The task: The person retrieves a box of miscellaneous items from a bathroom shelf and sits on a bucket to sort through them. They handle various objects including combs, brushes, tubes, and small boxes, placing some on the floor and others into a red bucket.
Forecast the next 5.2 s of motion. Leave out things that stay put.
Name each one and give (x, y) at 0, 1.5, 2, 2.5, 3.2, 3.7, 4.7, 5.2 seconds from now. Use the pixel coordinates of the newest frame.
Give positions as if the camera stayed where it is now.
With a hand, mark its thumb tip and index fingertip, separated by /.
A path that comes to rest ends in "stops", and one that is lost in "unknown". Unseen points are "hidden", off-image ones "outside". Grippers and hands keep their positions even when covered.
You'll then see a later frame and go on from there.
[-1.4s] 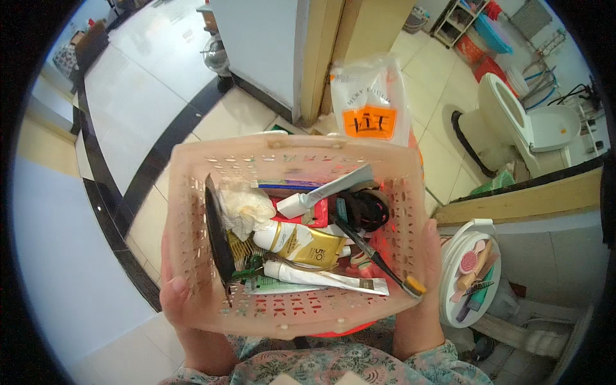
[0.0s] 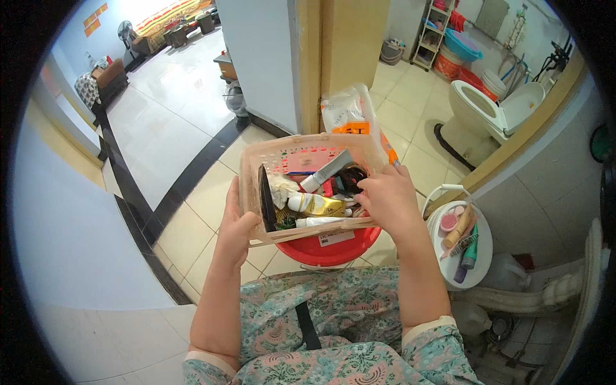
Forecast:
pink plastic basket: (313, 188) (319, 184) (322, 182) (310, 184) (310, 178) (314, 175) (315, 179) (316, 180)
black toothbrush with yellow bristles: hidden (460, 251) (456, 246) (448, 243) stops
black cosmetic tube: (267, 199) (267, 199) (267, 199) (267, 199) (267, 199) (307, 162) (346, 172) (349, 174)
left hand: (256, 219)/(241, 179) (254, 204)/(242, 172) (263, 199)/(240, 177) (252, 212)/(240, 168) (261, 206)/(245, 165) stops
right hand: (364, 197)/(366, 191) (464, 249)/(469, 247) (464, 229)/(470, 225) (373, 193)/(372, 164) (273, 190)/(285, 168) (319, 158)/(315, 146) (358, 164)/(352, 160) (356, 167)/(354, 161)

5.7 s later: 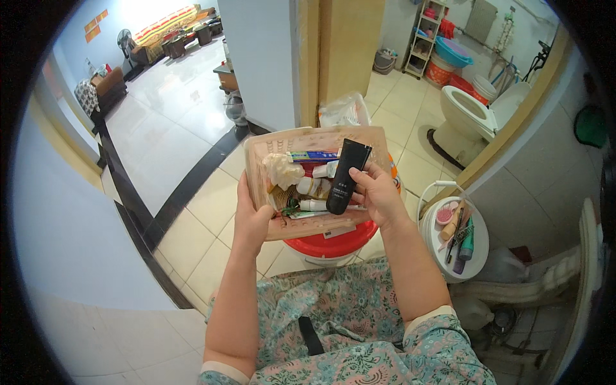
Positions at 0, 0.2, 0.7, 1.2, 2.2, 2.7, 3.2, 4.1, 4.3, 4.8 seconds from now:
black cosmetic tube: (347, 176) (347, 177) (347, 177) (356, 173) (371, 176) (369, 175) (370, 175) (476, 222) (481, 239) (471, 248)
right hand: (352, 169)/(351, 164) (352, 169)/(350, 165) (351, 170)/(349, 165) (366, 160)/(353, 158) (395, 150)/(356, 149) (394, 150)/(356, 148) (394, 150)/(357, 149) (480, 209)/(477, 214) (486, 224)/(482, 229) (475, 224)/(476, 222)

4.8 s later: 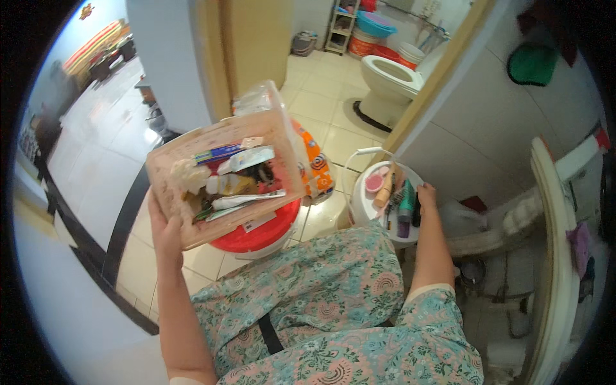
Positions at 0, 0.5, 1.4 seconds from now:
silver-white tube with white cap: (247, 160) (253, 156) (284, 139)
right hand: (416, 183)/(418, 181) (256, 185)/(250, 166) (267, 137)/(262, 135)

